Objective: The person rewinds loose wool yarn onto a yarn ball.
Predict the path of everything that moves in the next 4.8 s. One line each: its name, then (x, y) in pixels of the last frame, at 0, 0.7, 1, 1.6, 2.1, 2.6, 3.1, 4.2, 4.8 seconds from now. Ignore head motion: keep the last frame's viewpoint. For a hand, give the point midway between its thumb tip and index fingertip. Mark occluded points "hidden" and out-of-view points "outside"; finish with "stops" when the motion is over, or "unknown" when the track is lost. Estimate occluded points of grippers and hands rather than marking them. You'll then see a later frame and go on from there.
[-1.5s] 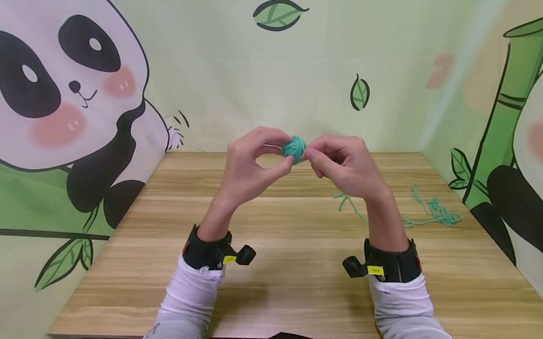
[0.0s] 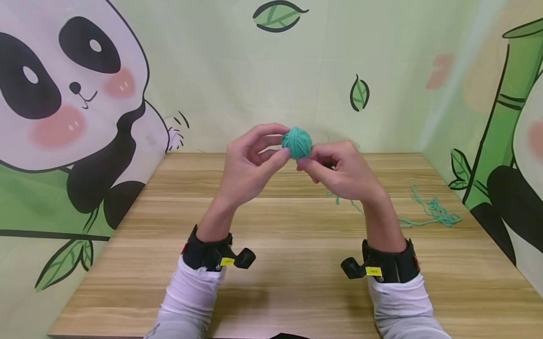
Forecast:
teal yarn ball: (297, 143) (295, 145) (296, 144) (300, 158) (290, 148) (301, 167) (301, 174) (293, 158) (291, 144)
left hand: (283, 145) (288, 149) (287, 147) (290, 157) (282, 148) (290, 167) (294, 175) (288, 161) (284, 147)

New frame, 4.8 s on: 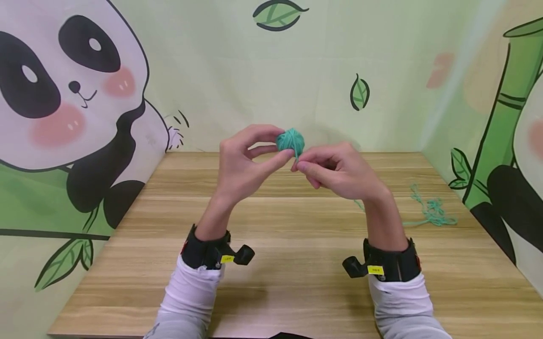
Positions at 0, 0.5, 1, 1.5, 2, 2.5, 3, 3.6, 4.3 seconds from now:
teal yarn ball: (291, 143) (293, 144) (299, 156) (305, 175) (299, 171) (295, 158) (293, 147) (290, 141) (296, 145)
left hand: (284, 147) (283, 147) (287, 157) (295, 175) (295, 172) (291, 161) (286, 151) stops
right hand: (293, 172) (292, 176) (299, 172) (301, 160) (305, 159) (303, 163) (298, 167) (293, 173) (294, 176)

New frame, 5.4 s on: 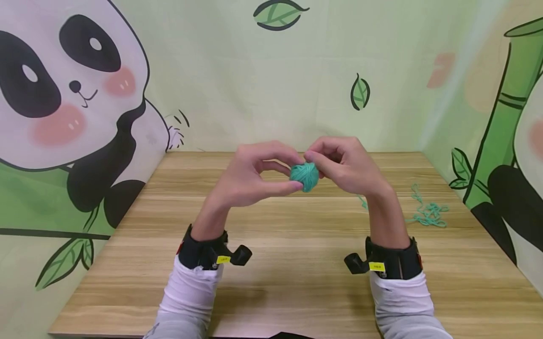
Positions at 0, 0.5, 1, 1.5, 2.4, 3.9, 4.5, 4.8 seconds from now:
teal yarn ball: (305, 176) (303, 176) (297, 162) (295, 153) (294, 148) (302, 155) (308, 175) (306, 173)
left hand: (295, 176) (297, 176) (293, 165) (291, 157) (288, 152) (289, 156) (295, 173) (295, 173)

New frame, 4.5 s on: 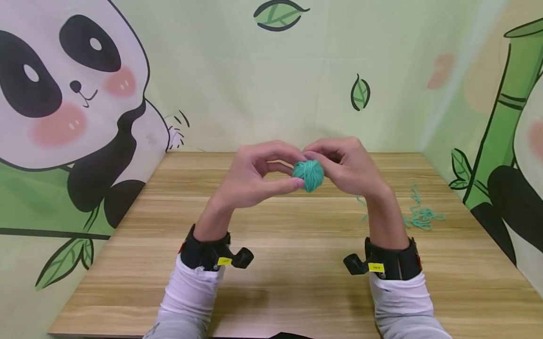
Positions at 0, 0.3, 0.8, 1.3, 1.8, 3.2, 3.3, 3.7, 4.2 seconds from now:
teal yarn ball: (308, 175) (307, 173) (303, 170) (300, 170) (297, 164) (293, 140) (293, 140) (298, 146) (298, 151)
left hand: (296, 174) (295, 173) (294, 171) (294, 170) (292, 166) (284, 144) (283, 144) (285, 148) (285, 151)
right hand: (299, 161) (301, 159) (305, 156) (306, 155) (306, 157) (294, 174) (293, 174) (296, 174) (302, 171)

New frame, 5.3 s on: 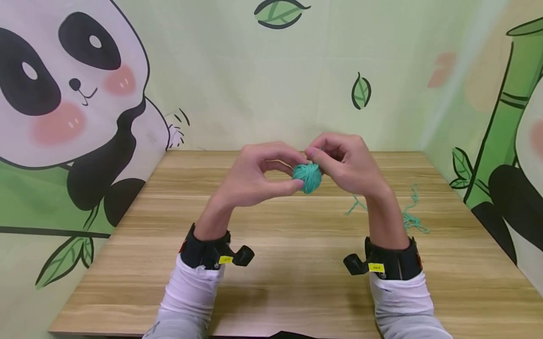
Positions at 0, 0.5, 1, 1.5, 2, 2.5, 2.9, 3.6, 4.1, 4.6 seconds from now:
teal yarn ball: (307, 177) (303, 173) (301, 168) (298, 159) (295, 149) (293, 145) (293, 142) (297, 147) (291, 139) (289, 137)
left hand: (298, 175) (296, 171) (295, 168) (291, 160) (289, 152) (286, 146) (285, 144) (285, 148) (279, 143) (277, 141)
right hand: (302, 159) (306, 156) (306, 157) (306, 158) (303, 161) (299, 163) (297, 166) (297, 171) (296, 176) (295, 178)

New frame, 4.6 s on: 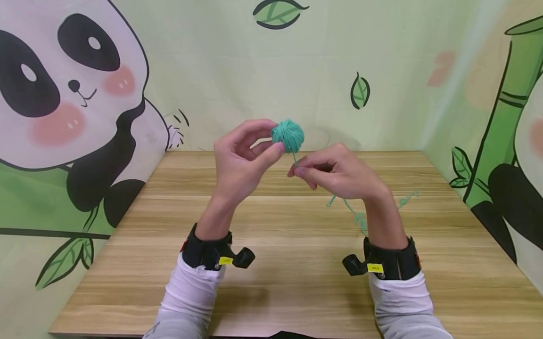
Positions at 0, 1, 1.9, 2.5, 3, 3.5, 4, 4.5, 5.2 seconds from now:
teal yarn ball: (288, 137) (303, 163) (303, 168) (303, 175) (303, 176) (302, 173) (301, 171) (294, 157) (290, 141)
left hand: (275, 141) (290, 162) (290, 166) (292, 172) (295, 174) (294, 172) (293, 170) (288, 157) (282, 143)
right hand: (294, 177) (302, 176) (298, 163) (301, 162) (303, 160) (305, 158) (306, 158) (307, 158) (295, 169)

